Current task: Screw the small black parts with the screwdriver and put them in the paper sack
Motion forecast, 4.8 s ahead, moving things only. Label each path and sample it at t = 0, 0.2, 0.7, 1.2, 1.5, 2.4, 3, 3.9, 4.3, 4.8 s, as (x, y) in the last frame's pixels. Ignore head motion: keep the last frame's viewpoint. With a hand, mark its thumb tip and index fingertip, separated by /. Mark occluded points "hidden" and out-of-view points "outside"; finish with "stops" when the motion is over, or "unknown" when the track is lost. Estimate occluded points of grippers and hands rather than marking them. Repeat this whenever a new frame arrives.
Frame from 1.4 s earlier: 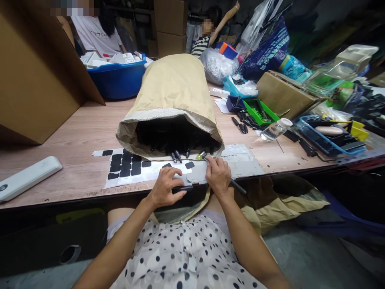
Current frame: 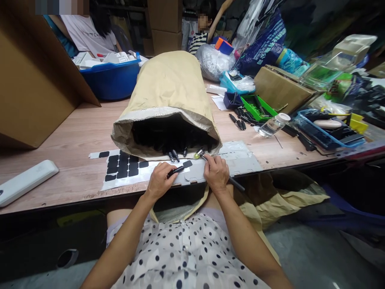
small hammer with yellow-taped head: (218, 170) (219, 170) (204, 179) (196, 185) (217, 172) stops
small black pen-shaped part: (176, 171) (177, 171) (177, 169) (174, 170) (177, 171) (182, 202) hidden hidden hidden hidden
left hand: (175, 173)/(178, 170) (177, 172)/(178, 169) (178, 171)/(179, 169) (178, 171)/(179, 169) (178, 172)/(178, 170) (179, 203)/(181, 202) (181, 202)/(181, 201) (285, 264)/(311, 272) (158, 148)/(157, 138) (156, 152)/(157, 147)
right hand: (208, 162)/(204, 155) (208, 161)/(204, 155) (197, 171)/(189, 162) (189, 177)/(181, 169) (208, 161)/(202, 154) stops

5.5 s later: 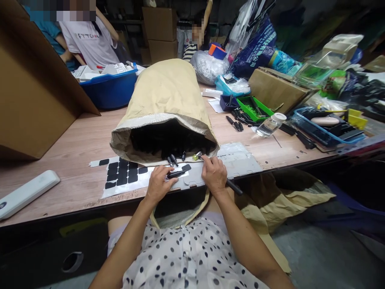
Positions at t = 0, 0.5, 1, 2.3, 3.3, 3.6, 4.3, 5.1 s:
small hammer with yellow-taped head: (217, 173) (204, 181) (196, 188) (216, 173) (216, 173) (214, 178) (200, 188) (216, 173)
left hand: (173, 177)/(174, 171) (175, 176)/(176, 173) (176, 176)/(177, 173) (179, 210)/(176, 211) (174, 175)/(175, 172) (175, 175)/(177, 171) (178, 175)/(180, 172) (177, 179)/(179, 177)
right hand: (206, 163)/(201, 156) (197, 172)/(190, 164) (189, 180)/(180, 171) (206, 163)/(201, 157) (206, 162)/(201, 156) (204, 169)/(198, 163) (192, 181)/(184, 171) (206, 165)/(200, 158)

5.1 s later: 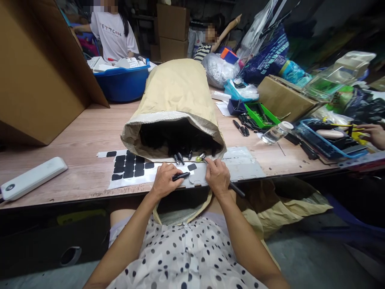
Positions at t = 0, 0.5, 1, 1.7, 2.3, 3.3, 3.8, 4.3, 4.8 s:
small hammer with yellow-taped head: (219, 175) (219, 175) (219, 175) (218, 175) (210, 181) (219, 177) stops
small black pen-shaped part: (180, 158) (180, 158) (180, 158) (177, 165) (181, 171) (181, 172) (194, 206) hidden hidden
left hand: (181, 177)/(183, 175) (173, 207)/(173, 211) (185, 166)/(181, 168) (176, 166)/(177, 165) (181, 173)/(182, 171) (181, 174)/(182, 173) (192, 207)/(196, 204) (171, 213)/(172, 213) (180, 215)/(181, 213)
right hand: (210, 166)/(204, 159) (210, 165)/(205, 159) (209, 165)/(204, 158) (207, 165)/(203, 158) (203, 171)/(196, 163) (209, 166)/(203, 160) stops

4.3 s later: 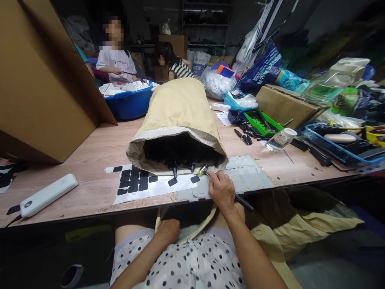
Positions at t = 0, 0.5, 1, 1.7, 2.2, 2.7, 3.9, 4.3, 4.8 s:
small hammer with yellow-taped head: (224, 188) (224, 188) (223, 189) (222, 189) (212, 195) (212, 197) (226, 185) stops
small black pen-shaped part: (175, 170) (175, 170) (173, 170) (186, 182) (185, 182) (185, 183) (195, 220) hidden hidden
left hand: (177, 229)/(179, 228) (186, 231)/(188, 229) (172, 171)/(171, 173) (183, 184)/(183, 182) (185, 184)/(185, 181) (186, 184)/(186, 181) (192, 222)/(195, 220) (181, 234)/(183, 230) (178, 159)/(177, 154)
right hand: (213, 178)/(207, 172) (212, 178)/(207, 172) (212, 178)/(207, 171) (212, 178)/(206, 170) (204, 186)/(195, 177) (204, 186)/(196, 179) (215, 174)/(210, 168) stops

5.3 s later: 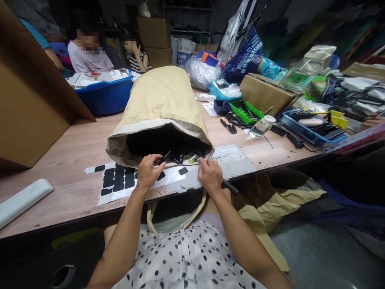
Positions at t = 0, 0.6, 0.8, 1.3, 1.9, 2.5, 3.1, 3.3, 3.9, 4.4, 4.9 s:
small hammer with yellow-taped head: (212, 174) (212, 176) (204, 183) (200, 187) (217, 175) (216, 174) (216, 174) (214, 174) (213, 177) (201, 186) (201, 183)
small black pen-shaped part: (164, 158) (177, 172) (178, 173) (176, 174) (179, 174) hidden hidden hidden hidden hidden hidden
small black pen-shaped part: hidden (146, 170) (146, 170) (146, 170) (146, 170) (146, 170) (146, 172) (144, 168) (176, 173) stops
left hand: (162, 162)/(163, 159) (175, 176)/(176, 173) (175, 176)/(177, 172) (177, 176)/(178, 173) (177, 177)/(178, 174) (175, 219)/(176, 219) (155, 171)/(152, 172) (147, 168)/(143, 169) (177, 175)/(177, 173) stops
right hand: (202, 165)/(198, 159) (203, 166)/(197, 159) (196, 174)/(188, 167) (190, 178)/(182, 170) (208, 163)/(201, 158) (206, 164)/(201, 158) (206, 164)/(201, 158) (205, 165)/(200, 158) (204, 167)/(197, 160) (193, 176)/(185, 170) (193, 174)/(185, 167)

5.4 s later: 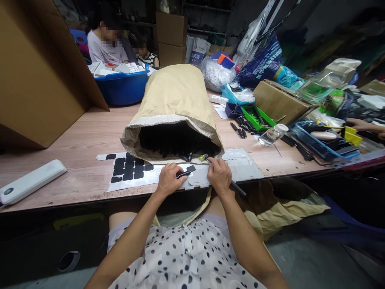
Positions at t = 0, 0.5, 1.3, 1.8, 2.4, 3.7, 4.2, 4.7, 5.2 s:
small hammer with yellow-taped head: (221, 175) (221, 175) (222, 176) (221, 175) (220, 175) (204, 183) (218, 179) stops
small black pen-shaped part: (183, 173) (182, 203) hidden hidden hidden hidden hidden hidden hidden
left hand: (184, 176)/(183, 175) (181, 205)/(180, 206) (177, 206)/(178, 208) (184, 205)/(183, 203) (167, 150)/(165, 148) (183, 173)/(184, 170) (183, 172)/(185, 170) (184, 175)/(186, 172) (181, 212)/(184, 210)
right hand: (212, 164)/(207, 158) (212, 165)/(207, 159) (212, 165)/(207, 159) (212, 165)/(208, 159) (211, 165)/(206, 159) (196, 174)/(188, 166) (209, 167)/(203, 161) stops

